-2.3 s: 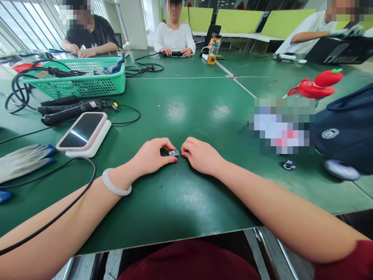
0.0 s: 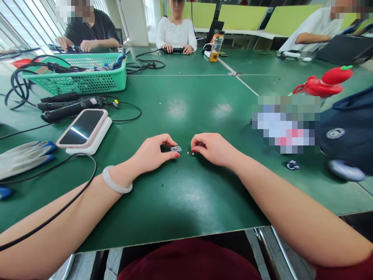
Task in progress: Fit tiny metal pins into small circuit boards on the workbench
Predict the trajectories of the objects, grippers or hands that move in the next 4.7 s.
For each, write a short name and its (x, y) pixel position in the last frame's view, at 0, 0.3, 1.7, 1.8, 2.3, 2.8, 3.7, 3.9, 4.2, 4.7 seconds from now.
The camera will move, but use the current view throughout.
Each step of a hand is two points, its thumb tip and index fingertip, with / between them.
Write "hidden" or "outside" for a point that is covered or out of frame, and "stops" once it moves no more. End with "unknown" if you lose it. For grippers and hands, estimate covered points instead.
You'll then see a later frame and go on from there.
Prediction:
left hand: (180, 155)/(175, 149) (182, 156)/(174, 149) (180, 155)/(175, 150) (180, 155)/(175, 150) (180, 157)/(176, 150) (181, 159)/(176, 151) (181, 161)/(176, 154) (181, 160)/(176, 153) (181, 156)/(177, 150) (181, 153)/(185, 146)
right hand: (192, 149)/(193, 152) (184, 148)/(182, 150) (196, 152)/(190, 158) (195, 152)/(190, 157) (193, 152)/(193, 155) (191, 151)/(192, 155) (182, 151)/(179, 155) (183, 150)/(180, 154) (183, 152)/(182, 150) (176, 155)/(182, 155)

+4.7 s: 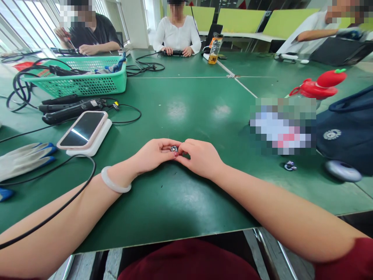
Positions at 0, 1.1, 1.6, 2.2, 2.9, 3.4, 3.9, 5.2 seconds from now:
small circuit board: hidden hidden hidden (170, 149) (167, 144) (166, 141) (176, 149) (176, 151)
tiny silver metal pin: hidden hidden hidden hidden (178, 161) (178, 160) (186, 157) (186, 157)
left hand: (180, 154)/(184, 147) (131, 135)/(131, 132) (138, 129)/(140, 127) (176, 152)/(181, 151) (168, 139)/(172, 140) (169, 144)/(174, 136) (176, 155)/(181, 143) (177, 158)/(183, 140)
right hand: (175, 156)/(181, 156) (189, 143)/(189, 149) (188, 145)/(188, 151) (180, 159)/(178, 151) (182, 157)/(182, 159) (180, 159)/(177, 155) (182, 150)/(179, 154) (178, 149)/(180, 155)

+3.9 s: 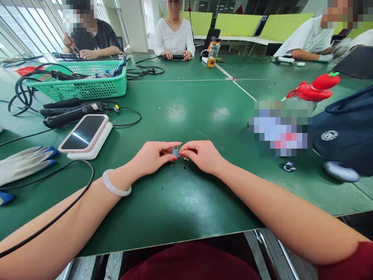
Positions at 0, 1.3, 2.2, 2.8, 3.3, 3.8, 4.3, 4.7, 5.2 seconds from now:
left hand: (176, 157)/(181, 144) (178, 159)/(183, 142) (175, 159)/(183, 147) (177, 157)/(179, 151) (175, 154)/(176, 151) (176, 154)/(178, 149) (178, 162)/(173, 153) (178, 162)/(172, 154) (171, 154)/(169, 148)
right hand: (182, 152)/(179, 156) (178, 151)/(180, 157) (177, 154)/(177, 159) (188, 157)/(189, 160) (189, 153)/(190, 155) (187, 156)/(189, 159) (183, 152)/(183, 154) (179, 155)/(179, 157) (173, 163)/(176, 166)

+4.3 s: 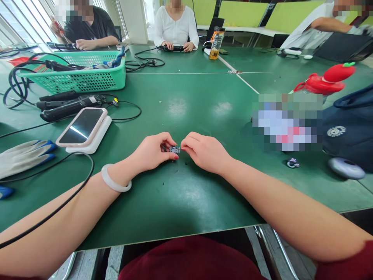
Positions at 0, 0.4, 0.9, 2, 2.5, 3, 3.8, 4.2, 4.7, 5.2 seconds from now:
left hand: (179, 157)/(173, 149) (179, 157)/(173, 150) (171, 149)/(169, 144) (176, 155)/(172, 151) (177, 157)/(173, 152) (178, 156)/(173, 151) (179, 157)/(173, 151) stops
right hand: (184, 148)/(184, 150) (180, 151)/(180, 153) (174, 159)/(176, 161) (178, 151)/(178, 152) (179, 149)/(179, 152) (182, 148)/(176, 153) (185, 155)/(184, 158) (183, 150)/(180, 152) stops

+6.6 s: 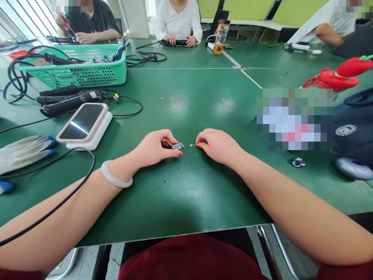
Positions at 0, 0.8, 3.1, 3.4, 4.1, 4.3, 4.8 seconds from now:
right hand: (199, 144)/(198, 148) (189, 144)/(186, 149) (195, 133)/(194, 139) (196, 133)/(193, 139) (186, 145)/(183, 145) (187, 144)/(184, 145) (187, 147)/(183, 146)

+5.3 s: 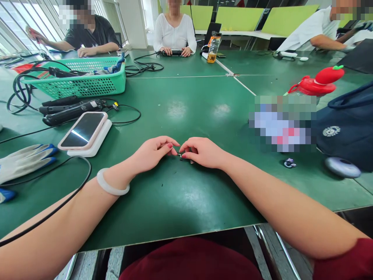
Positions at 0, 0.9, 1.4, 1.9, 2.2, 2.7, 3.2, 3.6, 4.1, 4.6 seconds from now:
left hand: (175, 145)/(179, 147) (174, 151)/(178, 143) (176, 154)/(182, 142) (177, 155)/(183, 139) (174, 151)/(180, 141) (170, 150)/(177, 144) (177, 157)/(175, 150) (180, 160)/(176, 152) stops
right hand: (183, 156)/(181, 155) (184, 150)/(183, 149) (181, 148)/(183, 144) (181, 149)/(181, 142) (184, 150)/(182, 150) (187, 154)/(189, 157) (186, 149)/(186, 154) (178, 151)/(177, 155) (193, 158)/(191, 157) (190, 151)/(190, 155)

